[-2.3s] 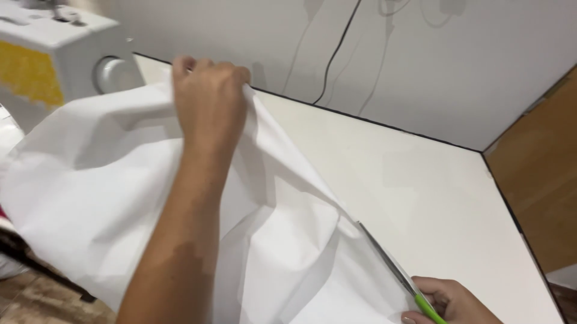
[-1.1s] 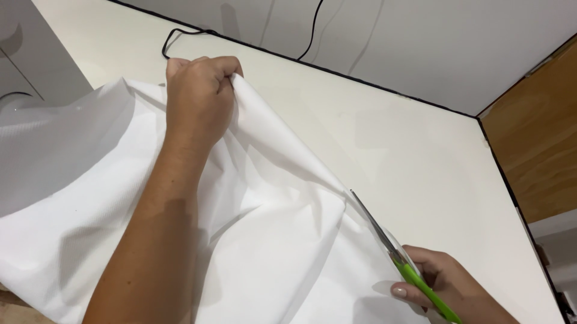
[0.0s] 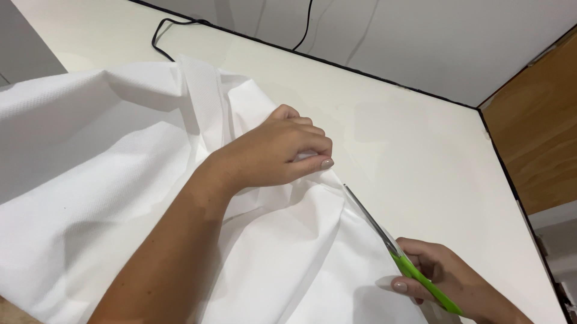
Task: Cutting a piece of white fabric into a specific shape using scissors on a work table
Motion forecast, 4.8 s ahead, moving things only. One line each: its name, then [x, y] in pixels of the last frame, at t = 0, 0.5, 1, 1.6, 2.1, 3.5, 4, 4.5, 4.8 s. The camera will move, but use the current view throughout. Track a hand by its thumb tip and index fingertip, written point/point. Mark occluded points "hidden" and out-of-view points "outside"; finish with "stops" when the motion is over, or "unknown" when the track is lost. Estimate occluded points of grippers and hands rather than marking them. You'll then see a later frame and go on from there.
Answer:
white fabric piece: [203, 198] [203, 194] [209, 198] [232, 195] [191, 196] hidden hidden hidden hidden
green-handled scissors: [399, 255] [398, 254] [454, 268] [509, 238] [492, 231] [500, 251] stops
left hand: [329, 160]/[310, 173] [329, 162]/[310, 174] [325, 177]/[312, 170] [314, 161]/[310, 161] [311, 157]/[297, 154] unknown
right hand: [386, 282]/[408, 282] [387, 280]/[414, 282] [441, 296]/[434, 260] [507, 271]/[516, 242] [496, 262]/[507, 230] unknown

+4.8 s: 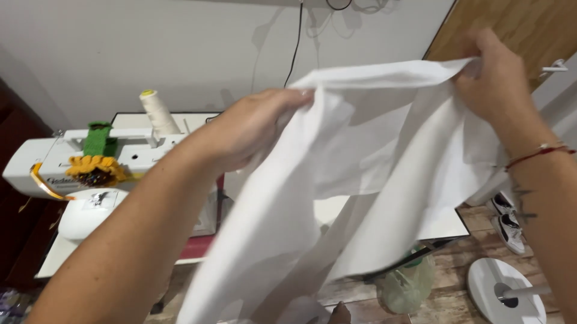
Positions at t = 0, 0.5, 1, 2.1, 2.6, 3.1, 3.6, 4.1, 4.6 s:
white fabric piece: [347, 171] [389, 169] [448, 163] [378, 139] [332, 184] [319, 149] [318, 160] [318, 164] [329, 170]
left hand: [307, 93]/[317, 118] [366, 59]/[372, 54] [332, 168]/[291, 114] [253, 108]/[232, 104] unknown
right hand: [462, 70]/[457, 52] [407, 206]/[424, 176] outside unknown

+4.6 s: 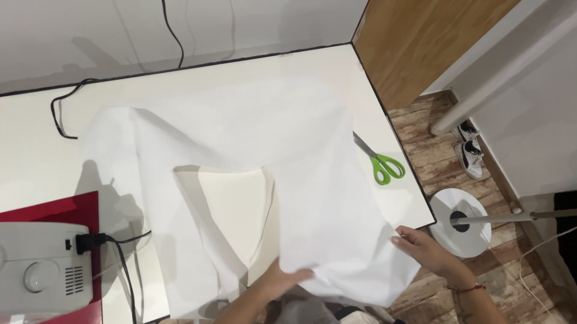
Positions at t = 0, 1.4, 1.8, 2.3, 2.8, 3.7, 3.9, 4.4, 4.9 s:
white fabric piece: [257, 157] [254, 158] [258, 153] [254, 153] [253, 157] [248, 159] [246, 155] [238, 145] [234, 147]
green-handled scissors: [376, 158] [351, 205] [325, 193] [308, 179] [313, 185] [317, 172] [315, 169] [315, 166] [305, 166]
left hand: [304, 260]/[299, 245] [292, 183]/[290, 185] [294, 180]/[298, 187] [298, 183]/[302, 192] [299, 188]/[302, 197] [287, 197]/[289, 202] [259, 174]/[268, 182] [233, 156]/[255, 158] [232, 153]/[252, 151]
right hand: [393, 237]/[403, 247] [363, 209]/[349, 218] [335, 201]/[320, 209] [313, 190]/[306, 196] [321, 197]/[311, 197] [332, 181]/[319, 185] [334, 176]/[320, 182] [332, 170]/[319, 178] [318, 171]/[306, 178]

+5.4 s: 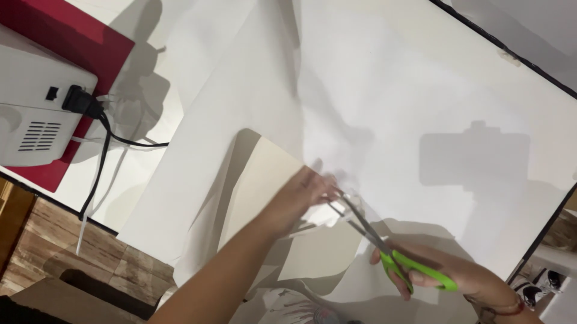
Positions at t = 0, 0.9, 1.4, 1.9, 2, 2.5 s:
white fabric piece: [320, 140] [326, 147] stops
green-handled scissors: [386, 250] [406, 240] [378, 225] [371, 225] stops
left hand: [331, 175]/[336, 180] [349, 215]/[355, 223] [352, 228]/[355, 237] stops
right hand: [409, 276]/[373, 264] [428, 256]/[395, 257] [394, 250]/[366, 238] [386, 249]/[363, 237] [385, 252]/[363, 236] [386, 252]/[368, 242]

